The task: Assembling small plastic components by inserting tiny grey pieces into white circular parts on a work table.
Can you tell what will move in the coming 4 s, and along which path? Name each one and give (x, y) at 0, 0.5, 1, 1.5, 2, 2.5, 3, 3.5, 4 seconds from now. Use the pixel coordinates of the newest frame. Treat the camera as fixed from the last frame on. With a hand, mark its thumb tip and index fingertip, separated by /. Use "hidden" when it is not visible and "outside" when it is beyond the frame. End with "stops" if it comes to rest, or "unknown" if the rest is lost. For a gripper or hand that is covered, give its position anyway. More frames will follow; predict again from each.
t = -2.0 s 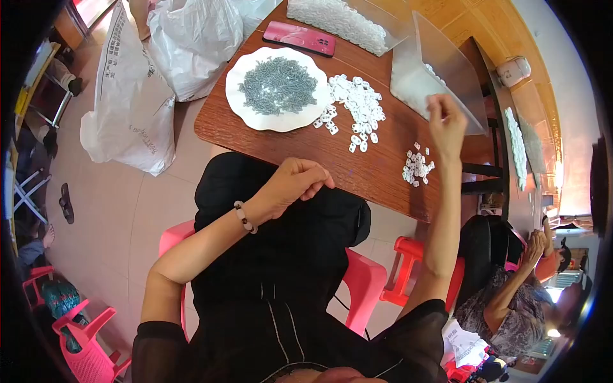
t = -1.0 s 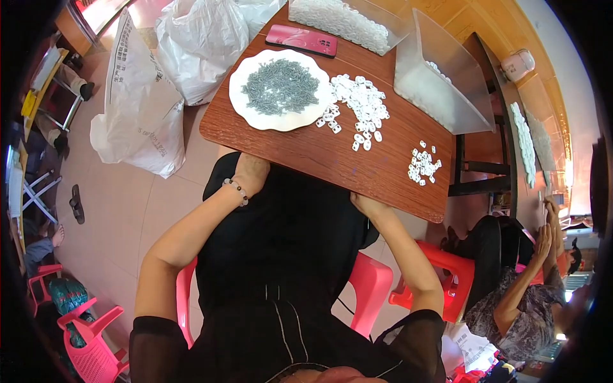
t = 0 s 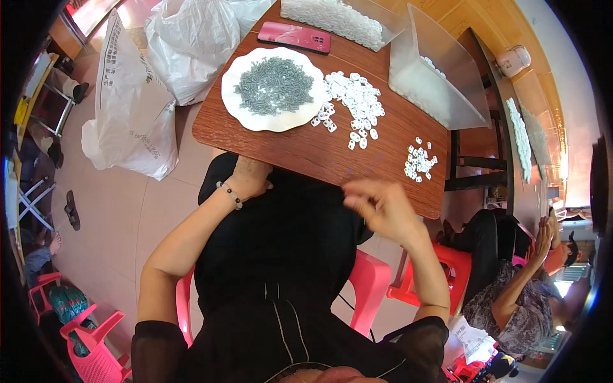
white plastic ring piece: (351, 145) (353, 140) (350, 148) (326, 185) (324, 180) (323, 177) (325, 171) (329, 176) (345, 173)
left hand: (271, 192)/(273, 165) (268, 168)/(270, 153) (307, 216)/(310, 215) (323, 182)/(325, 175) (321, 180)/(324, 175) (321, 175)/(319, 177) (320, 171)/(322, 175) (323, 175)/(322, 181) (288, 102)/(287, 94)
right hand: (350, 202)/(350, 192) (358, 146)/(358, 138) (355, 151)/(358, 148) (328, 186)/(330, 182) (330, 177)/(327, 178) (322, 184)/(322, 182) (331, 174)/(327, 175) (329, 181)/(330, 181) (344, 174)/(344, 178)

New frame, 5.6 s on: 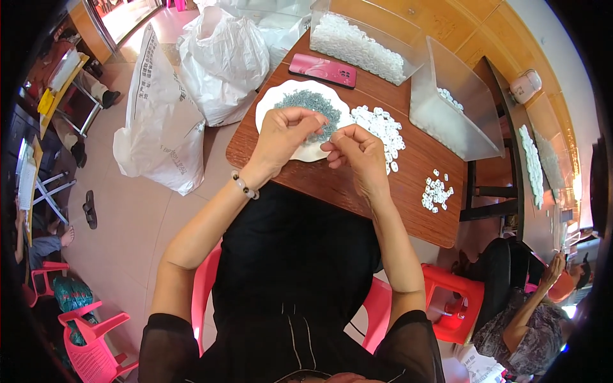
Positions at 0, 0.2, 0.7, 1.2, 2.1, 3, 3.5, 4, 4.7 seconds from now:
white plastic ring piece: hidden (331, 130) (328, 135) (323, 141) (322, 138) (329, 129) (364, 179) (363, 193) (357, 194)
tiny grey pin: hidden (327, 127) hidden hidden hidden hidden hidden hidden (353, 191)
left hand: (321, 121)/(325, 123) (323, 123)/(328, 125) (322, 127)/(327, 127) (318, 134)/(316, 133) (306, 123)/(303, 130) (314, 126)/(316, 130) (349, 170)/(347, 179) (355, 188)/(349, 198) (350, 192)/(347, 193)
right hand: (336, 135)/(332, 138) (335, 132)/(329, 134) (336, 131)/(326, 136) (331, 134)/(324, 142) (324, 139)/(328, 142) (333, 131)/(332, 133) (369, 178)/(366, 184) (367, 193)/(366, 200) (361, 194)/(359, 200)

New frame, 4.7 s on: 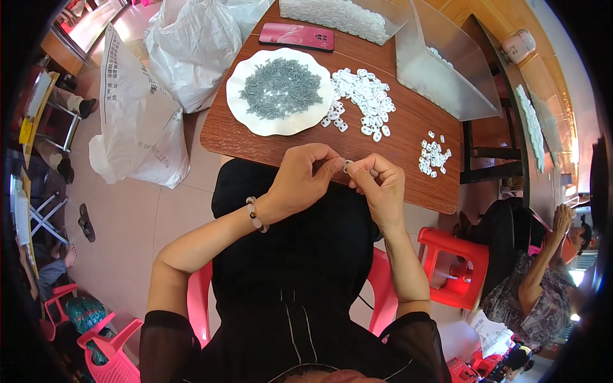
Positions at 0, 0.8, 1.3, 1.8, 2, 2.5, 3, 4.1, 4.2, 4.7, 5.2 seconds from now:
white plastic ring piece: (348, 166) (356, 161) (352, 165) (351, 165) (351, 166) (350, 167) (349, 168) (352, 165) (352, 165) (368, 161) (410, 153)
tiny grey pin: (344, 163) (347, 158) (347, 161) (348, 163) (347, 163) (347, 164) (346, 165) (346, 162) (346, 161) (361, 158) (406, 148)
left hand: (340, 164)/(337, 165) (341, 151)/(339, 165) (343, 158)/(344, 162) (344, 162)/(344, 164) unknown
right hand: (352, 166)/(351, 172) (361, 161)/(358, 169) (357, 164)/(355, 171) (357, 166)/(355, 171) (356, 166)/(354, 172) (354, 167)/(353, 172) (353, 168)/(351, 173) (357, 166)/(354, 172) (357, 166)/(354, 171) (373, 162)/(370, 167) (417, 156)/(411, 160)

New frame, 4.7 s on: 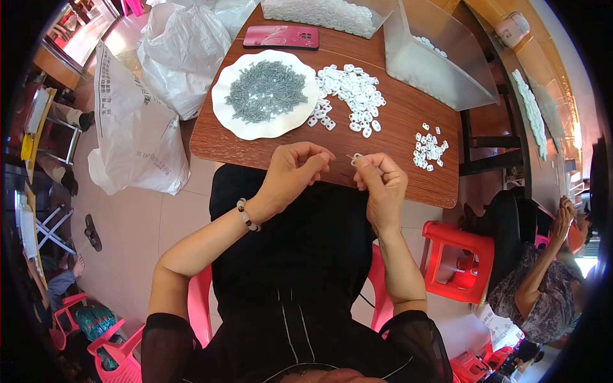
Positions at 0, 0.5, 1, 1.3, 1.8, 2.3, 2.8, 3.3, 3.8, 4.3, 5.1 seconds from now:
white plastic ring piece: (356, 159) (400, 148) (395, 148) (395, 148) (391, 147) (373, 151) (359, 157) stops
white oval plastic cap: (367, 132) (367, 132) (372, 134) (376, 136) (363, 133) (358, 161) (353, 161) (354, 159) (354, 158) (354, 160) (353, 164)
tiny grey pin: (350, 156) (395, 143) (390, 144) (389, 143) (385, 143) (368, 147) hidden hidden hidden (362, 151) (359, 155)
left hand: (327, 157)/(333, 161) (363, 141)/(365, 128) (362, 137)/(367, 130) (369, 139)/(371, 132) (360, 134)/(359, 137) (354, 161)/(354, 163) (352, 161)/(358, 156) (350, 158)/(353, 150) (350, 158)/(356, 149) (349, 159)/(357, 151) (348, 156)/(350, 157)
right hand: (362, 160)/(359, 165) (408, 151)/(401, 155) (403, 151)/(396, 156) (402, 151)/(395, 156) (398, 149)/(391, 154) (379, 152)/(373, 156) (366, 158)/(360, 164) (371, 155)/(364, 163) stops

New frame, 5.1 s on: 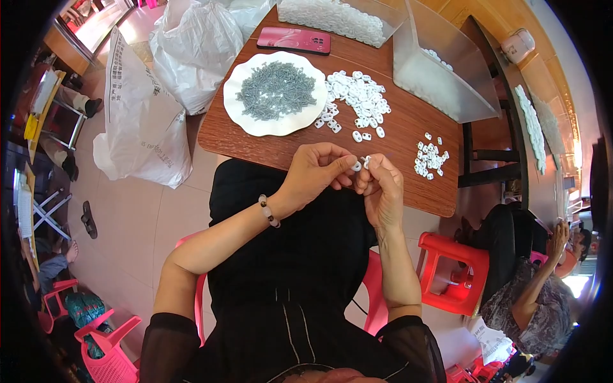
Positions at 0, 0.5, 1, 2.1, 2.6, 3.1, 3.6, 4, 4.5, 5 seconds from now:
white plastic ring piece: (367, 162) (359, 165) (371, 163) (373, 161) (378, 156) (367, 164) (366, 165) (363, 165) (364, 165) (367, 172)
tiny grey pin: (362, 158) (363, 159) (365, 160) (370, 157) (374, 152) (360, 163) (361, 164) hidden hidden hidden
left hand: (352, 158)/(354, 160) (351, 159)/(357, 155) (347, 152)/(353, 151) (356, 170)/(358, 168) (349, 158)/(353, 163) (345, 154)/(352, 158) (347, 158)/(352, 159) (350, 159)/(352, 160) (352, 159)/(357, 159) (354, 162)/(359, 168)
right hand: (376, 159)/(368, 167) (365, 163)/(358, 170) (377, 162)/(373, 170) (381, 161)/(373, 166) (385, 156)/(377, 163) (371, 162)/(370, 169) (370, 163)/(369, 171) (367, 165)/(367, 171) (367, 168)/(367, 166) (366, 174)/(356, 152)

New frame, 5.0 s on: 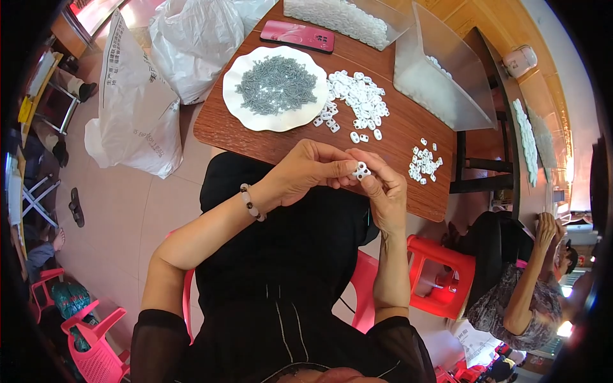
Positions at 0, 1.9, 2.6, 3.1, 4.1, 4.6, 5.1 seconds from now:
white plastic ring piece: (364, 173) (360, 171) (362, 177) (359, 171) (353, 164) (353, 163) (408, 128)
white oval plastic cap: (360, 169) (357, 168) (361, 174) (359, 168) (353, 163) (353, 162) (409, 127)
left hand: (352, 163)/(356, 169) (354, 164)/(354, 177) (355, 171)/(356, 185) (352, 168)/(356, 180) (348, 156)/(348, 176) (346, 158)/(347, 174) (342, 158)/(348, 170)
right hand: (364, 176)/(354, 153) (357, 176)/(348, 152) (360, 181)/(350, 160) (357, 173)/(346, 160) (357, 171)/(346, 145) (356, 167)/(345, 149) (410, 130)/(404, 117)

